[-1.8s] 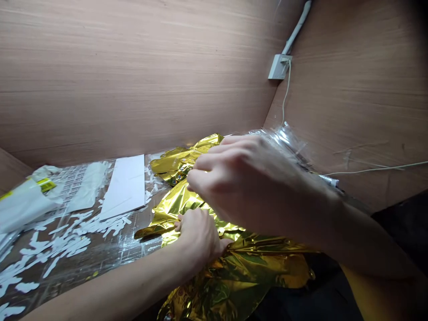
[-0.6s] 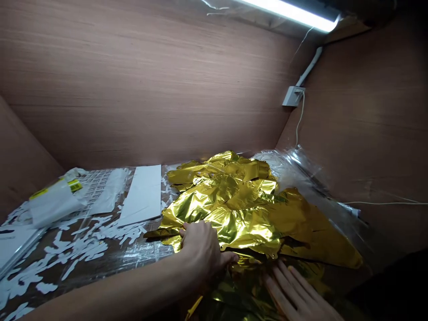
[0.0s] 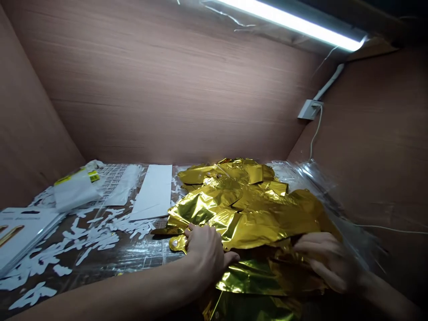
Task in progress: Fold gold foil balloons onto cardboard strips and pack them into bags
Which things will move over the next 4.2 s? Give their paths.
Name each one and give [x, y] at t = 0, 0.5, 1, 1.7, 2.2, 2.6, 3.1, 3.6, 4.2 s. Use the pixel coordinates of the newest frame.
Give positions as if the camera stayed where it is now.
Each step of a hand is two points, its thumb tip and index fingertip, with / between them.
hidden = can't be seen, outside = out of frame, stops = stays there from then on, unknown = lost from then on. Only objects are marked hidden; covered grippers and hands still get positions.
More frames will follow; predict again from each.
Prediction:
gold foil balloon: [237, 232] [230, 227] [221, 231] [213, 228] [210, 234] [202, 234] [202, 232] [201, 233] [204, 225]
left hand: [239, 256]/[207, 257] [236, 261]/[199, 258] [210, 256]/[190, 251] [199, 265]/[194, 234] [197, 275]/[197, 233] [198, 282]/[199, 239] [193, 266]/[186, 214] [200, 271]/[197, 226] [184, 227]/[196, 223]
right hand: [305, 257]/[295, 257] [228, 204]/[216, 182] unknown

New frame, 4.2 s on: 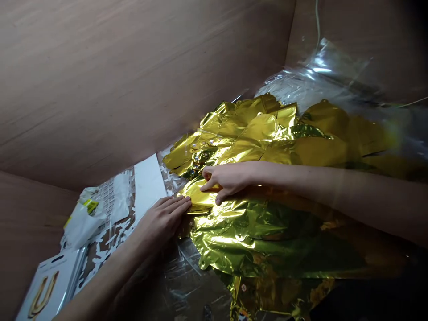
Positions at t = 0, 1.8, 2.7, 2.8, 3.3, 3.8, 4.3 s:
gold foil balloon: [204, 203] [215, 196] [220, 195] [219, 195] [219, 191] [217, 196] [204, 208]
left hand: [183, 215]/[196, 205] [215, 183]/[211, 183] [218, 196]/[223, 189] [217, 201]/[223, 189] [215, 205]/[222, 189] [215, 206]/[217, 188] [195, 198]/[199, 196]
right hand: [217, 204]/[202, 194] [231, 195]/[226, 190] [230, 195]/[219, 182] [224, 188]/[217, 175] [215, 174]/[208, 171] [212, 181]/[208, 170] [197, 191]/[188, 181]

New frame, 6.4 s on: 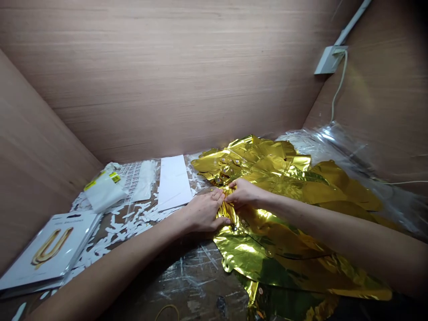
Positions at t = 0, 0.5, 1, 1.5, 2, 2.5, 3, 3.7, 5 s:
gold foil balloon: [227, 210] [225, 205] [228, 206] [232, 205] [231, 207] [233, 206] [229, 209] [230, 238] [229, 240]
white cardboard strip with printed back: [174, 181] [173, 182] [171, 180] [169, 178] [184, 153] [175, 146] [199, 185] [220, 205] [216, 201]
left hand: [232, 223]/[227, 197] [174, 187]/[160, 186] [167, 181]/[157, 177] [167, 172]/[161, 172] [179, 164]/[176, 164] [179, 157]/[173, 162] [205, 187]/[199, 191] [237, 261]/[228, 203] [240, 261]/[225, 221]
right hand: [222, 203]/[223, 191] [229, 195]/[228, 180] [233, 195]/[231, 180] [235, 196]/[232, 181] [234, 196]/[232, 181] [236, 196]/[234, 181] [231, 202]/[228, 183] [229, 224]/[224, 211] [223, 222]/[210, 213]

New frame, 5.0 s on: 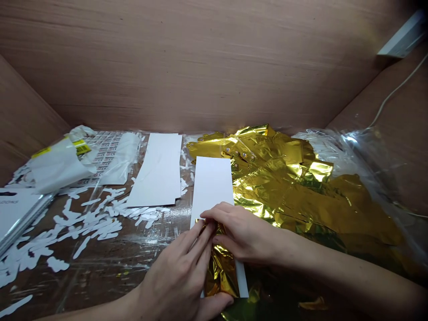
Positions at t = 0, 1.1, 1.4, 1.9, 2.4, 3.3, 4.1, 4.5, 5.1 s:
gold foil balloon: [221, 266] [213, 241] [214, 240] [212, 242] [212, 240] hidden hidden hidden hidden
white cardboard strip with printed back: [215, 210] [215, 210] [215, 210] [215, 210] [213, 204] [216, 249] [195, 189] [209, 219] [195, 186]
left hand: [232, 302]/[219, 236] [217, 271]/[228, 241] [217, 265]/[229, 238] [215, 266]/[226, 237] [216, 267]/[225, 239] [202, 258]/[204, 235] [176, 176]/[182, 176] [177, 184]/[183, 176] [165, 173]/[167, 162]
right hand: [215, 236]/[200, 221] [216, 211]/[213, 214] [219, 209]/[217, 212] [216, 212]/[215, 212] [226, 199]/[224, 180] [227, 242]/[215, 208] [206, 204]/[201, 192] [221, 222]/[216, 210] [205, 184]/[205, 186]

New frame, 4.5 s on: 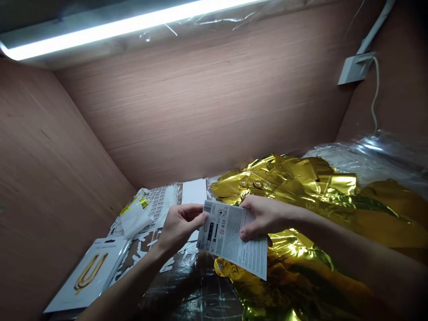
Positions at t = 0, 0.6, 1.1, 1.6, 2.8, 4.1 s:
white cardboard strip with printed back: [234, 237] [221, 215] [230, 209] [231, 212] [273, 126] [229, 186]
left hand: [210, 214]/[213, 209] [201, 209]/[201, 201] [198, 203]/[205, 204] [208, 216]/[209, 215] [214, 175]/[209, 175] [226, 206]/[224, 195]
right hand: [244, 240]/[241, 233] [227, 212]/[229, 215] [236, 204]/[239, 210] [241, 205]/[242, 210] [287, 133]/[290, 137] [239, 188]/[236, 189]

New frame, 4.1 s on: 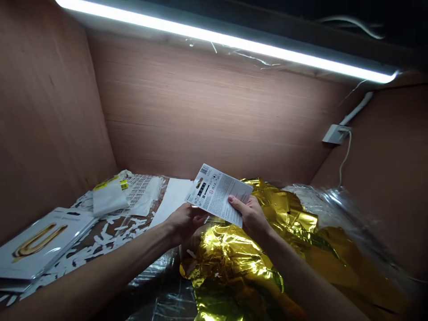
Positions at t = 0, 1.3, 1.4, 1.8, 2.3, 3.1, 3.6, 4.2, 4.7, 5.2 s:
white cardboard strip with printed back: [219, 193] [233, 209] [235, 210] [235, 215] [236, 205] [232, 195] [232, 191] [229, 192] [235, 190] [231, 192]
clear plastic bag: [197, 212] [184, 177] [183, 174] [183, 171] [190, 172] [185, 178] [181, 173] [186, 173] [190, 172] [187, 168]
left hand: [210, 210]/[211, 200] [191, 185]/[192, 181] [191, 185]/[191, 181] [190, 182]/[190, 179] [196, 190]/[198, 184] [193, 190]/[196, 186] [193, 188]/[195, 185] [198, 193]/[196, 186] [196, 189]/[197, 184] [202, 191]/[201, 188]
right hand: [229, 197]/[224, 197] [241, 207]/[239, 208] [242, 207]/[239, 207] [244, 210]/[240, 208] [247, 202]/[245, 204] [242, 192]/[244, 199] [244, 190]/[243, 194] [247, 191]/[238, 189] [244, 200]/[241, 202] [237, 204]/[235, 203]

